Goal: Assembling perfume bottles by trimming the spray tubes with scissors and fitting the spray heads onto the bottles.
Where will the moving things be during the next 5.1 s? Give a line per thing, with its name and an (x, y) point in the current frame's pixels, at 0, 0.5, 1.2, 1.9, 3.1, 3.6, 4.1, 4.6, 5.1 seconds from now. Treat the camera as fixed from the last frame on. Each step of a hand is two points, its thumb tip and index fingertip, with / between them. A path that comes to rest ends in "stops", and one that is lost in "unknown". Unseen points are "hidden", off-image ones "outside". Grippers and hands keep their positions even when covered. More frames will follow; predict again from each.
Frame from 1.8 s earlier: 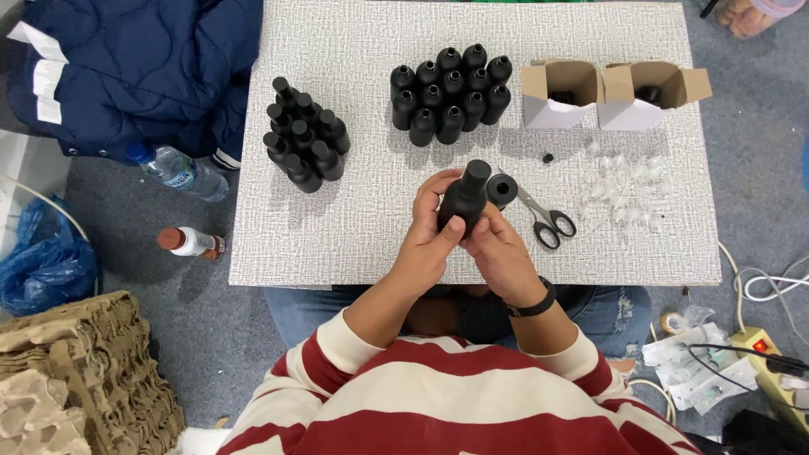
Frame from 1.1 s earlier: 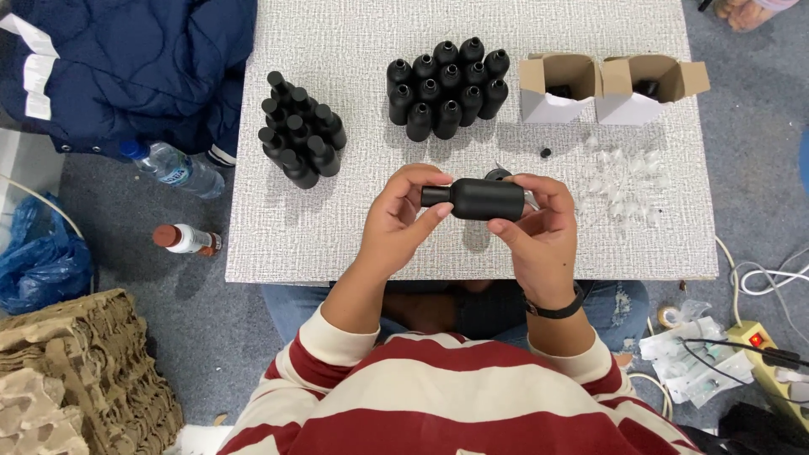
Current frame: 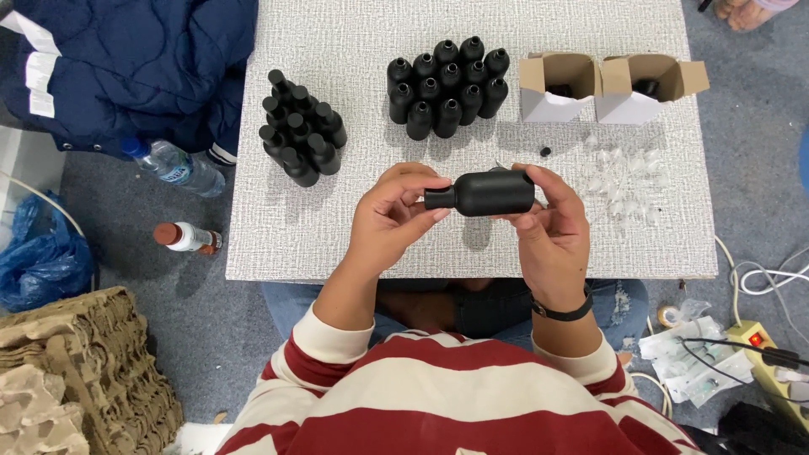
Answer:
left hand: (442, 210)/(442, 180) (434, 201)/(428, 172) (429, 202)/(423, 172) (431, 200)/(428, 171) (437, 204)/(433, 185) (438, 208)/(434, 183) (436, 207)/(432, 186) (436, 206)/(430, 178) (437, 207)/(431, 179)
right hand: (524, 213)/(535, 166) (502, 219)/(529, 166) (505, 219)/(524, 166) (498, 222)/(522, 172) (515, 209)/(525, 163) (526, 206)/(527, 174) (512, 210)/(530, 165) (502, 217)/(523, 163) (504, 216)/(522, 183)

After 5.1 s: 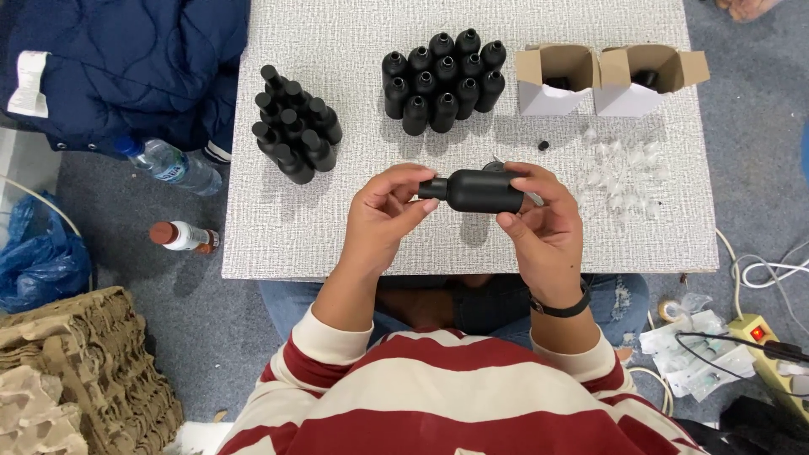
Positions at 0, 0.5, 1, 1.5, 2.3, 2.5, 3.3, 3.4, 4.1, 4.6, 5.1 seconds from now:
right hand: (501, 212)/(519, 178) (503, 209)/(526, 178) (508, 203)/(521, 159) (503, 211)/(528, 156) (506, 204)/(527, 178) (508, 205)/(531, 184) (504, 206)/(527, 177) (504, 207)/(533, 185) (492, 218)/(525, 167) (504, 215)/(532, 164) (504, 216)/(542, 171)

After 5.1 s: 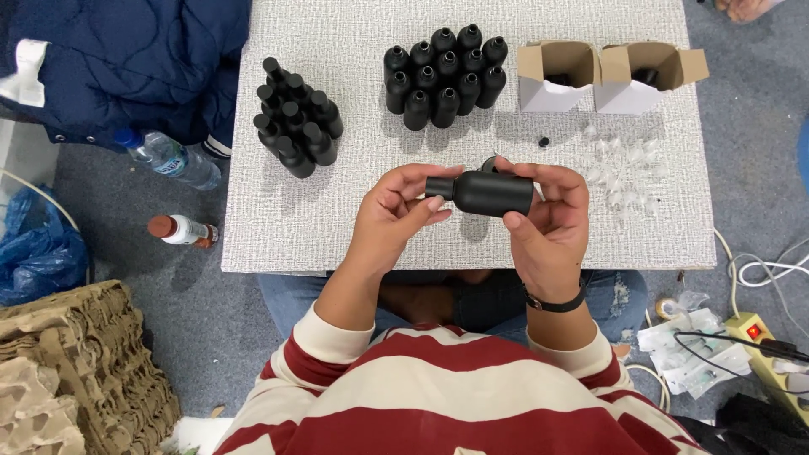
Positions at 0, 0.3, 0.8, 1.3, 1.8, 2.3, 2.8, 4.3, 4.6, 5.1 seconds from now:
black capped perfume bottle: (484, 193) (474, 182) (471, 190) (474, 193) (469, 187) (468, 185) (477, 192) (451, 183) (452, 195) (450, 196)
left hand: (438, 198)/(440, 168) (431, 193)/(428, 167) (425, 191)/(426, 163) (435, 196)/(434, 164) (438, 194)/(433, 174) (435, 191)/(432, 165) (441, 205)/(435, 173) (439, 191)/(446, 163) (430, 193)/(455, 170) (430, 183)/(460, 165)
right hand: (504, 215)/(542, 170) (508, 201)/(522, 154) (488, 216)/(515, 161) (488, 216)/(508, 172) (503, 198)/(501, 155) (496, 202)/(509, 162) (507, 208)/(515, 159) (447, 216)/(459, 199) (430, 255)/(487, 140) (416, 238)/(471, 139)

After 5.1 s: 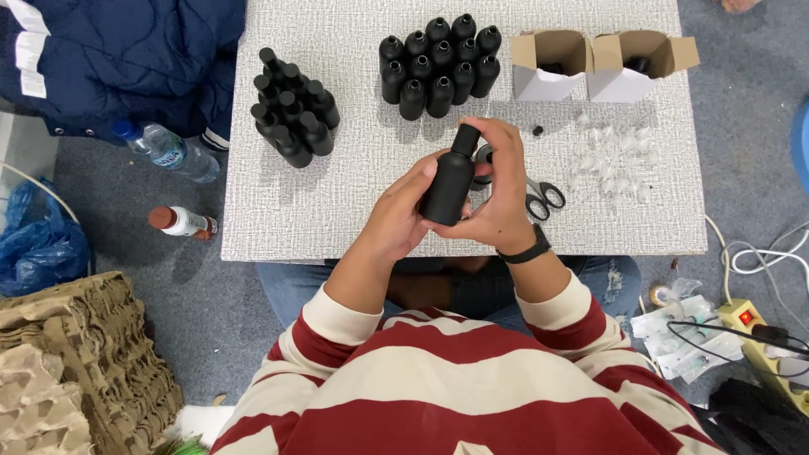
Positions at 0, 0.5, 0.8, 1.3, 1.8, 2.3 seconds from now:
left hand: (431, 165)/(461, 148) (458, 195)/(449, 159) (444, 186)/(438, 151) (470, 188)/(453, 150) (460, 190)/(452, 146) (446, 188)/(437, 144)
right hand: (416, 221)/(472, 118) (416, 217)/(468, 115) (443, 199)/(474, 133) (459, 204)/(482, 175) (480, 200)/(489, 167) (455, 202)/(469, 158)

